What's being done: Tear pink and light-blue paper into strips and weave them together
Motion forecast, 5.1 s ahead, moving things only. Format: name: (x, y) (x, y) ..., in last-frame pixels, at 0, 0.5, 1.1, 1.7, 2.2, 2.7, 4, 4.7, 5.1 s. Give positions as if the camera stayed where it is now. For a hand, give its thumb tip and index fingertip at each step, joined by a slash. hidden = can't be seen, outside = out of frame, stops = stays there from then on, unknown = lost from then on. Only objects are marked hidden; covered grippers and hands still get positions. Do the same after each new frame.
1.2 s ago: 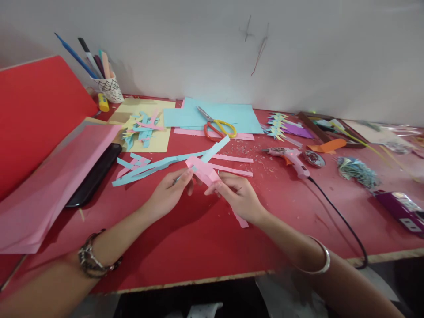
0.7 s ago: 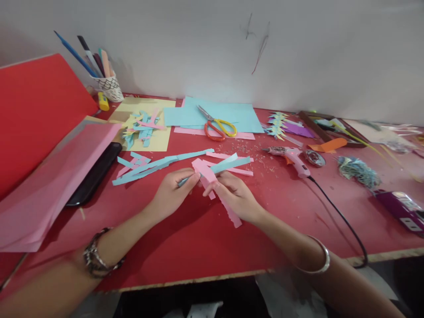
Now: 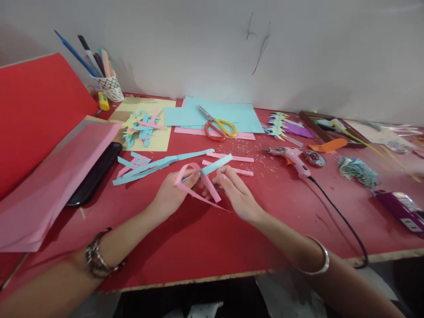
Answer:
folded light-blue paper strip: (211, 168) (215, 166) (210, 158) (195, 145) (192, 141) (216, 168) (218, 168) (215, 163) (220, 170)
folded pink paper strip: (202, 177) (201, 174) (199, 173) (190, 173) (188, 175) (204, 208) (219, 184) (222, 196) (225, 200)
left hand: (201, 173)/(200, 190) (199, 170)/(197, 187) (201, 169)/(195, 181) (187, 158)/(184, 170) (181, 157)/(176, 167) (202, 178)/(207, 181) (202, 179)/(205, 192) (199, 174)/(196, 191) (202, 178)/(202, 188)
right hand: (216, 175)/(219, 181) (210, 186)/(217, 201) (210, 186)/(218, 203) (211, 192)/(223, 206) (218, 198)/(229, 210) (204, 201)/(202, 179) (215, 178)/(213, 192) (212, 184)/(207, 191) (212, 180)/(210, 189)

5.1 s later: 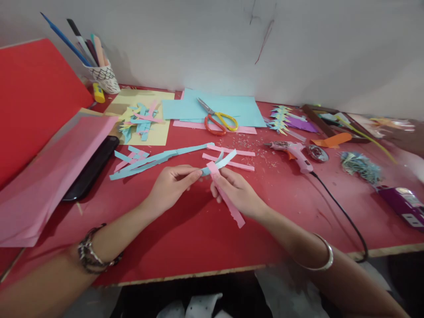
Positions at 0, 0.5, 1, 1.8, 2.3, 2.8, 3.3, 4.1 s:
folded light-blue paper strip: (220, 164) (220, 164) (220, 159) (222, 158) (222, 159) (219, 159) (218, 160) (231, 160)
folded pink paper strip: (226, 195) (224, 202) (221, 196) (210, 173) (211, 176) (209, 176) (208, 181) (233, 208)
left hand: (202, 173)/(202, 184) (202, 173)/(206, 182) (200, 171)/(206, 175) (200, 171)/(202, 183) (201, 172)/(203, 179) (204, 173)/(210, 176) (203, 173)/(206, 175) (209, 183)/(207, 196)
right hand: (213, 175)/(210, 184) (212, 178)/(212, 188) (211, 178)/(210, 183) (212, 176)/(211, 190) (211, 179)/(213, 192) (211, 179)/(215, 193) (208, 183)/(212, 196) (213, 177)/(210, 184)

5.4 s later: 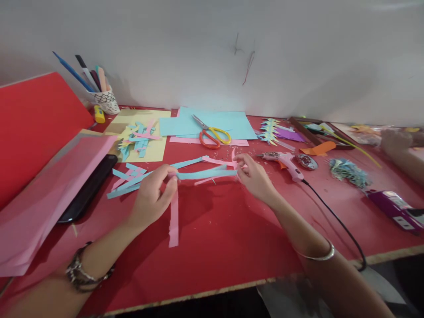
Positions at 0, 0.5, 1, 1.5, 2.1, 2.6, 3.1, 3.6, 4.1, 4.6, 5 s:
folded light-blue paper strip: (205, 175) (209, 187) (195, 152) (199, 161) (196, 149) (198, 150) (202, 155) (203, 156) (217, 167) (216, 190) (210, 236)
folded pink paper strip: (174, 214) (166, 222) (204, 194) (208, 198) (210, 198) (211, 203) (212, 210) (213, 212) (212, 217) (212, 239) (215, 251)
pink paper strip: (233, 164) (234, 166) (227, 175) (224, 180) (228, 176) (230, 173) (240, 164) (230, 160) (229, 156) (243, 177) (261, 179)
left hand: (174, 176)/(178, 181) (176, 181)/(179, 187) (179, 172)/(177, 179) (185, 176)/(187, 167) (184, 175)/(180, 171) (185, 181)/(183, 174) (187, 184)/(186, 178) (187, 184)/(187, 180) (194, 189)/(194, 191) (195, 198)/(205, 207) (202, 207)/(212, 215)
right hand: (238, 170)/(232, 164) (232, 175)/(227, 172) (236, 184)/(232, 164) (222, 181)/(219, 173) (230, 169)/(228, 174) (235, 167)/(228, 165) (242, 159)/(240, 160) (235, 162)/(234, 172) (237, 167)/(243, 184) (245, 178)/(257, 195) (265, 180)/(271, 197)

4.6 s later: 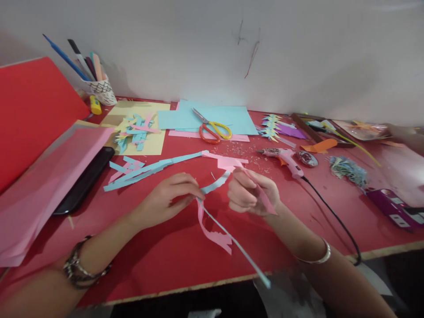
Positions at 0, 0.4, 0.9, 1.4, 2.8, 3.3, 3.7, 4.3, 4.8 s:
folded light-blue paper strip: (215, 185) (208, 231) (214, 249) (223, 243) (194, 193) (199, 197) (198, 195) (199, 198) (194, 189)
folded pink paper strip: (211, 234) (214, 246) (218, 260) (209, 268) (212, 199) (215, 208) (214, 209) (214, 209) (214, 205)
pink paper strip: (244, 172) (263, 174) (267, 179) (282, 181) (225, 174) (224, 180) (219, 175) (224, 182) (221, 178)
left hand: (194, 192)/(204, 202) (201, 202)/(211, 211) (212, 214)/(217, 218) (212, 216)/(215, 221) (183, 178)/(196, 181) (188, 183)/(201, 186) (187, 183)/(199, 185) (187, 182)/(199, 184) (185, 178)/(196, 182)
right hand: (246, 173)/(257, 190) (267, 176)/(272, 193) (272, 178)/(274, 206) (309, 187)/(301, 212) (224, 173)/(226, 177) (222, 177)/(222, 177) (220, 177)/(216, 175) (216, 178)/(223, 184) (216, 180)/(215, 178)

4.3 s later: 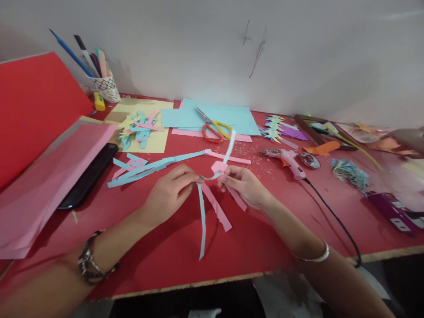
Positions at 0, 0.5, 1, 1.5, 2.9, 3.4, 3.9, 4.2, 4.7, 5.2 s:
folded light-blue paper strip: (201, 196) (197, 187) (197, 189) (190, 190) (221, 199) (218, 159) (225, 170) (226, 164) (222, 165) (222, 169)
folded pink paper strip: (217, 208) (216, 204) (217, 207) (216, 195) (212, 193) (224, 213) (222, 212) (224, 208) (224, 213) (222, 217)
pink paper strip: (227, 181) (224, 177) (218, 190) (216, 186) (216, 184) (214, 193) (224, 208) (228, 206) (232, 207) (227, 214)
left hand: (190, 180)/(202, 183) (188, 176)/(199, 181) (194, 180)/(203, 185) (188, 172)/(197, 180) (198, 180)/(198, 163) (199, 179)/(201, 169) (203, 184)/(205, 184) (203, 183)/(205, 188) (204, 186)/(206, 189) (204, 185)/(205, 191)
right hand: (219, 177)/(226, 184) (219, 179)/(218, 178) (218, 185)/(213, 179) (219, 177)/(221, 182) (213, 185)/(219, 197) (212, 189)/(222, 202) (211, 184)/(206, 190) (211, 184)/(207, 190) (210, 186)/(208, 194) (209, 188)/(204, 189)

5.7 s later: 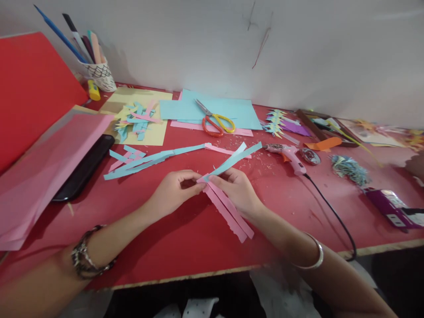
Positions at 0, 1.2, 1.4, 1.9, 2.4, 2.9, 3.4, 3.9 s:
folded light-blue paper strip: (229, 163) (228, 208) (223, 211) (243, 179) (224, 150) (214, 153) (223, 162) (222, 158)
folded pink paper strip: (224, 212) (216, 208) (212, 208) (218, 220) (222, 199) (223, 196) (226, 208) (233, 208)
pink paper strip: (232, 209) (221, 208) (216, 204) (229, 214) (224, 197) (223, 188) (233, 205) (236, 207)
left hand: (207, 183)/(205, 188) (199, 183)/(206, 184) (199, 186)/(208, 186) (201, 184)/(207, 184) (199, 175)/(204, 179) (200, 176)/(203, 176) (204, 182)/(204, 187) (208, 187)/(208, 191)
right hand: (209, 177)/(204, 179) (212, 185)/(210, 182) (214, 187)/(212, 189) (214, 181)/(214, 185) (210, 180)/(206, 179) (214, 177)/(217, 190) (207, 182)/(207, 183) (210, 178)/(213, 182)

